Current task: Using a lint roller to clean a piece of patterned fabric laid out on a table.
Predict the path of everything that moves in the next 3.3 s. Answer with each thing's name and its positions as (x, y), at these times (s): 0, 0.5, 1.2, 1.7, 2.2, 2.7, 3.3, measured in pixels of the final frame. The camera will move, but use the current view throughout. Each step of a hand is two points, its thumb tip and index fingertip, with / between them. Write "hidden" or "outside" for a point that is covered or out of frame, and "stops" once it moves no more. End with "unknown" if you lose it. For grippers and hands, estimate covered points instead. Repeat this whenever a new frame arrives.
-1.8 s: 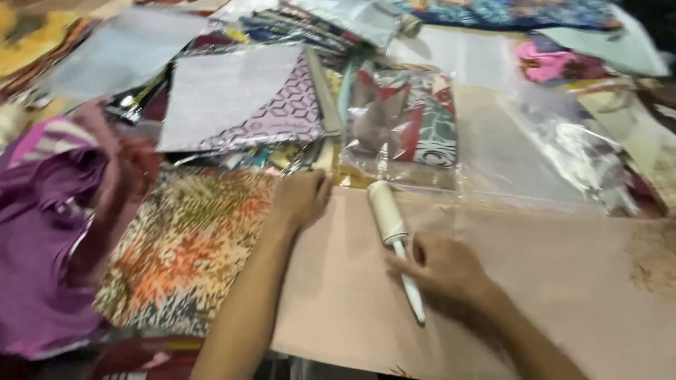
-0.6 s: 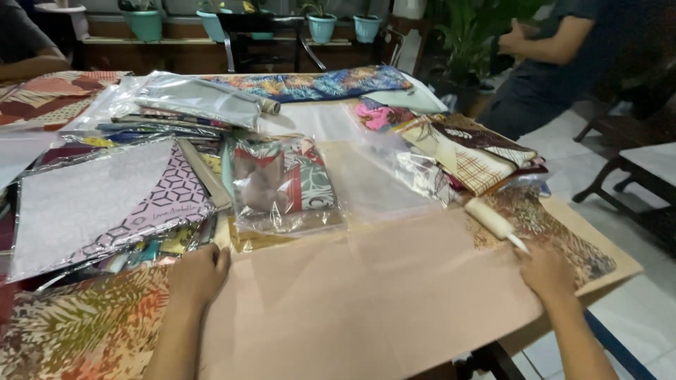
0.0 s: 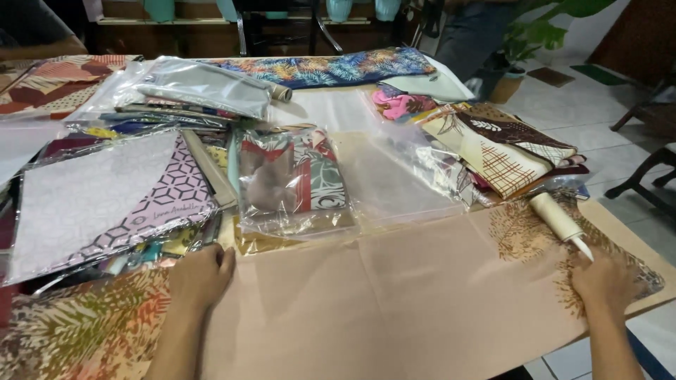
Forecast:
white-handled lint roller: (565, 227) (593, 242) (617, 288) (603, 266) (561, 234) (583, 233) (573, 236)
right hand: (580, 256)/(591, 249) (617, 273)/(623, 267) (648, 322)/(659, 315) (638, 306)/(632, 293) (580, 270)/(583, 262) (596, 264)/(593, 265) (591, 267)/(583, 267)

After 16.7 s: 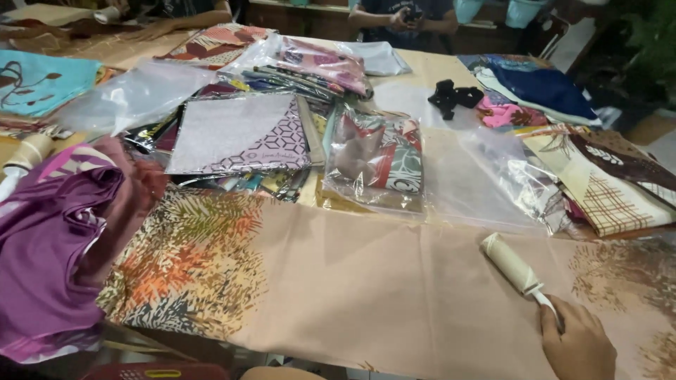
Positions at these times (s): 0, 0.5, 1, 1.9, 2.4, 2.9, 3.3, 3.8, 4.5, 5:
white-handled lint roller: (523, 279) (524, 281) (630, 292) (523, 343) (634, 354) outside outside outside (413, 212) (380, 232)
right hand: (545, 307)/(546, 295) (544, 313)/(545, 300) (627, 326)/(644, 338) (542, 376)/(557, 372) unknown

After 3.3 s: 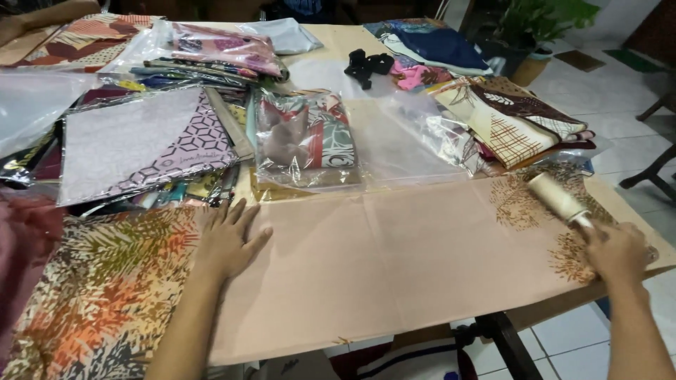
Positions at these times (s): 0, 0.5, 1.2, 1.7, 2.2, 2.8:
white-handled lint roller: (570, 209) (581, 209) (349, 180) (323, 207) (363, 195) (215, 238)
left hand: (271, 229)/(259, 204) (273, 229)/(261, 204) (250, 215)/(235, 184) (257, 219)/(245, 198) (303, 229)/(295, 211) (198, 282)/(181, 297)
right hand: (589, 231)/(599, 233) (583, 230)/(582, 225) (317, 207)/(324, 225) (303, 233)/(318, 241) (316, 216)/(303, 220) (303, 237)/(289, 214)

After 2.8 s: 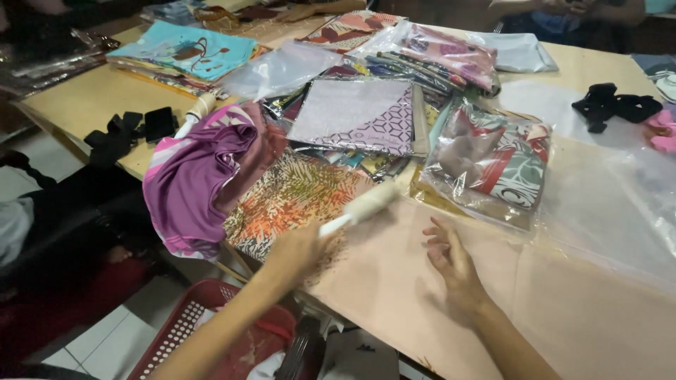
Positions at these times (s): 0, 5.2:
white-handled lint roller: (360, 209) (326, 224)
left hand: (334, 234)/(318, 238) (291, 247)/(283, 250)

